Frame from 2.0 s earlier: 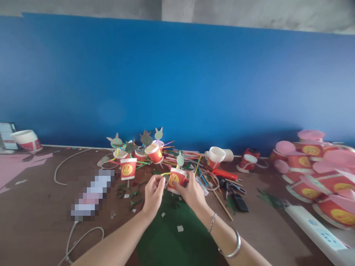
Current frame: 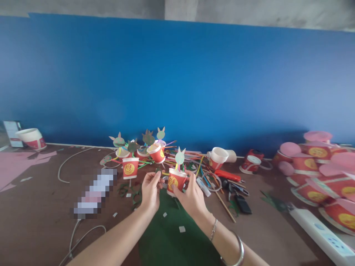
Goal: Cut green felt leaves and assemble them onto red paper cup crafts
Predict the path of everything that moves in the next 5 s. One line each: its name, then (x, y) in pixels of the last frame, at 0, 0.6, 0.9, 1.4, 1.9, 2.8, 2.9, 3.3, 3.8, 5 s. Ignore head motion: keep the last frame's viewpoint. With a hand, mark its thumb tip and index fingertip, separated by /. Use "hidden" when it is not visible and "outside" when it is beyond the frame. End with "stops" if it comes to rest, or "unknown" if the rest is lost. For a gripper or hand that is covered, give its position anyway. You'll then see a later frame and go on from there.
left hand: (161, 172)/(156, 176) (163, 172)/(163, 172) (163, 172)/(163, 173) (161, 171)/(161, 174) (161, 172)/(160, 171) (168, 177)/(153, 160) (164, 177)/(152, 161) (161, 172)/(160, 165) (168, 175)/(169, 174) (167, 175)/(173, 175)
right hand: (176, 185)/(185, 172) (176, 184)/(186, 169) (176, 182)/(197, 164) (175, 184)/(184, 168) stops

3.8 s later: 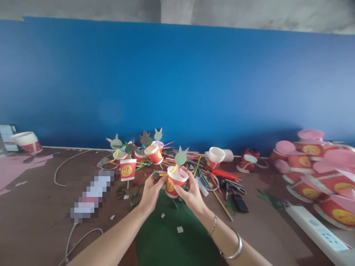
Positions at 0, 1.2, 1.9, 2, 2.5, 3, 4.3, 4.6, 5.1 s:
red paper cup craft with green bunny head and straw arms: (176, 182) (173, 186) (177, 182) (177, 182) (176, 182) (175, 183) (169, 180) (169, 182) (170, 183)
left hand: (166, 176)/(166, 175) (165, 176)/(170, 175) (166, 176)/(167, 179) (166, 176)/(167, 179) (165, 176)/(165, 181) (163, 179)/(163, 183) (171, 180)/(163, 166) stops
right hand: (175, 185)/(182, 167) (174, 191)/(179, 168) (176, 186)/(183, 167) (176, 187)/(183, 167) (176, 189)/(183, 168) (175, 190)/(183, 171) (180, 181)/(179, 170) (180, 177)/(179, 177) (180, 178)/(182, 181)

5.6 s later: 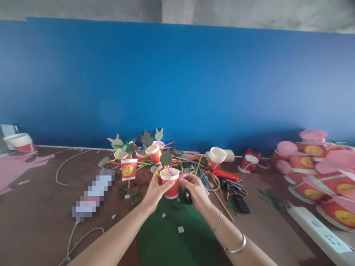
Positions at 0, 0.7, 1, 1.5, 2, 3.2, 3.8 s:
red paper cup craft with green bunny head and straw arms: (170, 183) (173, 179) (174, 178) (171, 172) (146, 169) (166, 169) (162, 178)
left hand: (172, 180)/(164, 166) (174, 180)/(169, 167) (162, 174)/(163, 170) (171, 199)/(167, 210) (178, 216)/(172, 221) (163, 185)/(159, 195) (165, 177)/(157, 165)
right hand: (180, 179)/(181, 179) (170, 189)/(174, 175) (172, 186)/(176, 174) (168, 180)/(172, 170) (145, 176)/(148, 166) (164, 178)/(168, 168) (184, 180)/(180, 179)

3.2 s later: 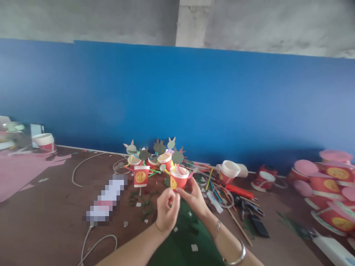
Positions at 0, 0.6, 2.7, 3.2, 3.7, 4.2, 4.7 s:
red paper cup craft with green bunny head and straw arms: (179, 179) (174, 189) (172, 192) (171, 191) (172, 193) (173, 194) (180, 199)
white marker pen with red end: hidden hidden hidden hidden hidden (194, 187) (216, 186)
left hand: (177, 196)/(172, 206) (178, 187)/(169, 174) (175, 190)/(166, 176) (172, 187)/(165, 175) (174, 189)/(167, 176) (175, 190)/(168, 177) (183, 196)/(177, 181)
right hand: (177, 188)/(180, 178) (196, 193)/(191, 191) unknown

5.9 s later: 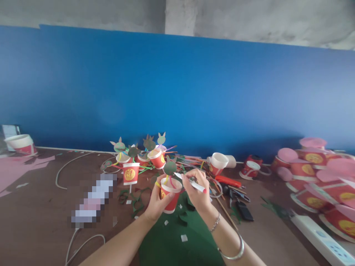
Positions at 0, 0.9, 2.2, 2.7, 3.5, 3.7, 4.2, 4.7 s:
white marker pen with red end: (191, 183) (190, 183) (183, 190) (183, 190) (183, 190) (183, 190) (194, 178) (202, 171)
right hand: (184, 175)/(187, 182) (183, 177)/(186, 182) (178, 185)/(179, 187) stops

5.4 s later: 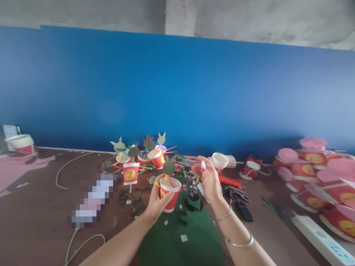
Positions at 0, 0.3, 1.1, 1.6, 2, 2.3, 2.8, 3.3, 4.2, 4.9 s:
white marker pen with red end: (203, 167) (199, 177) (190, 185) (190, 185) (190, 185) (191, 186) stops
right hand: (206, 164)/(198, 159) (197, 168)/(190, 170) (185, 179)/(187, 184) stops

